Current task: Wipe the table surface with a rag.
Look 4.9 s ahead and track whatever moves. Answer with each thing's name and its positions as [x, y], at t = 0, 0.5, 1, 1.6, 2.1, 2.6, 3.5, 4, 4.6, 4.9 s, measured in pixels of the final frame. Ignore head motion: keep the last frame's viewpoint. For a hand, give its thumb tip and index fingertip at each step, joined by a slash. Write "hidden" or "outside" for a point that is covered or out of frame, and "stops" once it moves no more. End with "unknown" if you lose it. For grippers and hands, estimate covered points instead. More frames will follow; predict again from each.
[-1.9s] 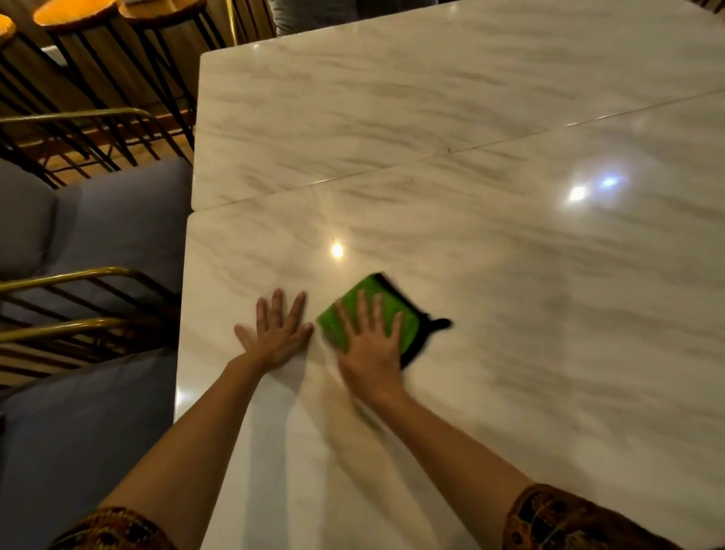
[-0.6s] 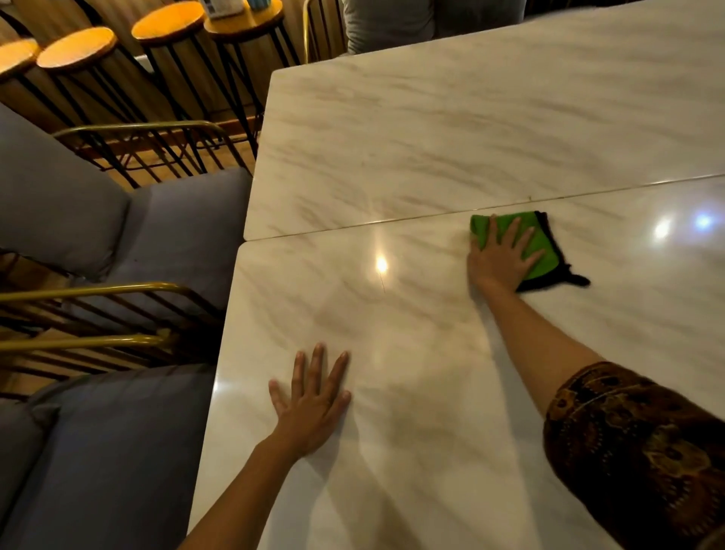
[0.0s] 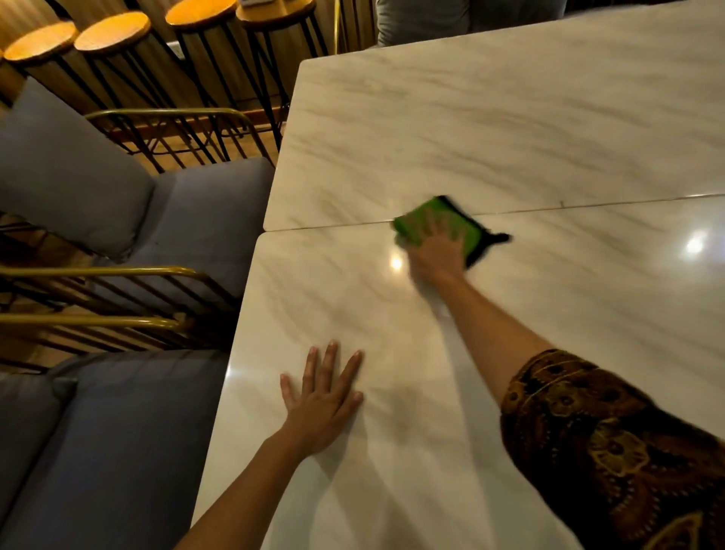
green rag with black trim: [443, 230] [300, 251] [431, 344] [356, 367] [289, 464] outside outside [225, 535] [278, 339] [294, 313]
left hand: [363, 394]/[359, 352] [351, 394]/[324, 344] [252, 499]/[259, 417] [236, 548]/[241, 437] outside/[216, 474] outside/[216, 477] outside/[219, 495] [201, 421]/[223, 375] [221, 350]/[251, 313] [229, 317]/[246, 286]
right hand: [409, 244]/[414, 218] [263, 278]/[266, 256] [387, 330]/[412, 308] [317, 381]/[326, 347] [245, 496]/[267, 447] outside outside outside/[190, 507] [241, 351]/[249, 317] [260, 326]/[274, 294]

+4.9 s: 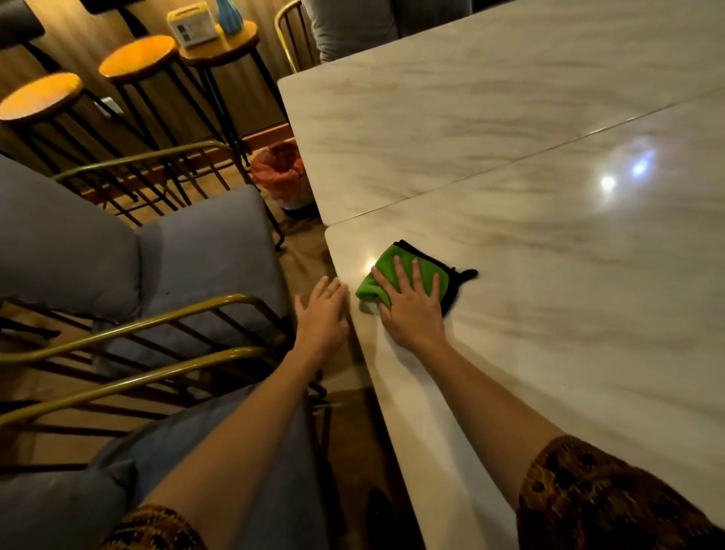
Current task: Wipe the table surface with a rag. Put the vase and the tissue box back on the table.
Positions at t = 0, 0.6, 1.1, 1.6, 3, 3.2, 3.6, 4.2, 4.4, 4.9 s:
green rag with black trim: [408, 279] [392, 286] [365, 196] [362, 157] [299, 75] [296, 70] [279, 40] [237, 35] [231, 34] [218, 42]
left hand: [341, 305]/[345, 273] [327, 223]/[332, 204] [319, 203]/[331, 201] [323, 148]/[327, 140] [287, 72]/[290, 82] [291, 66]/[293, 76] [276, 27]/[278, 30] [223, 24]/[228, 27] [213, 34]/[217, 33] [201, 43]/[202, 44]
right hand: [379, 302]/[379, 270] [354, 300]/[364, 266] [339, 213]/[340, 185] [337, 166]/[348, 150] [279, 83]/[283, 74] [272, 71]/[283, 65] [285, 48]/[310, 39] [254, 37]/[254, 32] [244, 30]/[246, 24] [234, 36]/[233, 32]

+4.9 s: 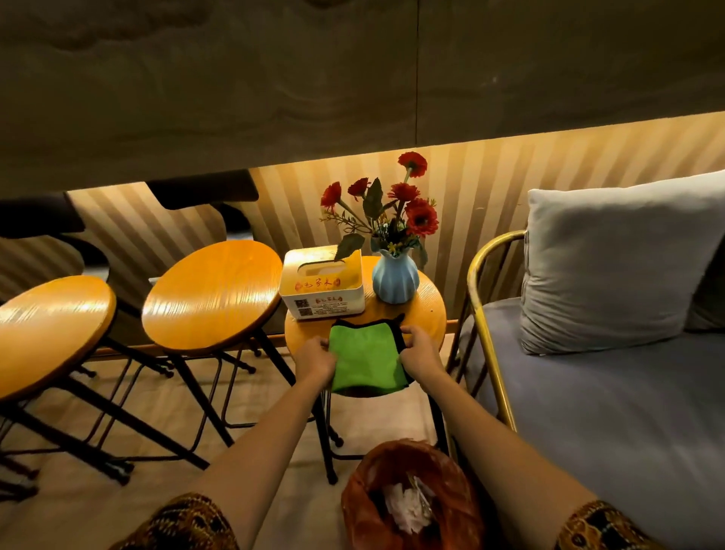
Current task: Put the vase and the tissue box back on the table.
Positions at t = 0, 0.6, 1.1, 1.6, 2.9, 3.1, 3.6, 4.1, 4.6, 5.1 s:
blue vase with red flowers: [395, 273] [393, 273] [408, 276] [676, 309] hidden hidden hidden hidden hidden hidden
left hand: [332, 355]/[333, 349] [383, 316]/[380, 291] [404, 323]/[384, 290] [644, 361]/[618, 312] unknown
right hand: [405, 357]/[401, 332] [384, 287]/[418, 259] [399, 283]/[422, 261] [640, 305]/[724, 287] unknown

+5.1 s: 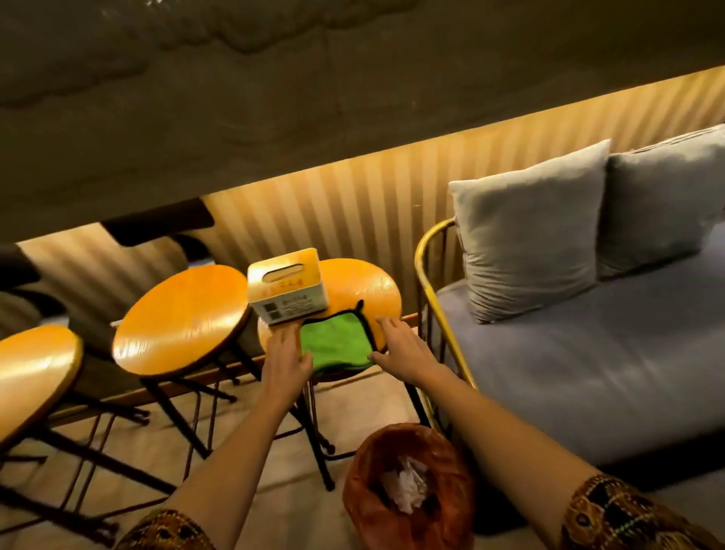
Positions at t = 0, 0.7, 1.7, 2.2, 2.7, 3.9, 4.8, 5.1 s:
yellow and white tissue box: [288, 286] [290, 281] outside outside outside hidden hidden hidden
left hand: [305, 349]/[294, 324] [282, 310]/[264, 283] outside outside outside unknown
right hand: [363, 352]/[373, 314] [306, 307]/[319, 268] outside outside unknown

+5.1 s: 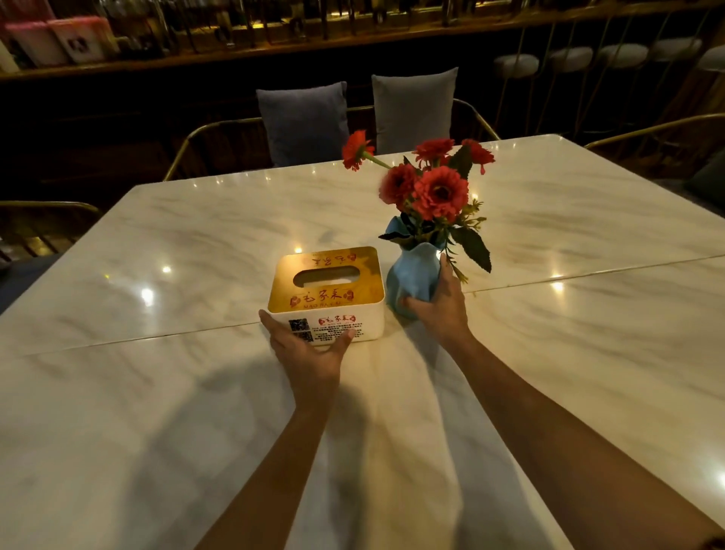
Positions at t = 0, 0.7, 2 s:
left hand: [354, 331]/[271, 307] [357, 318]/[285, 296] [309, 289]/[292, 291]

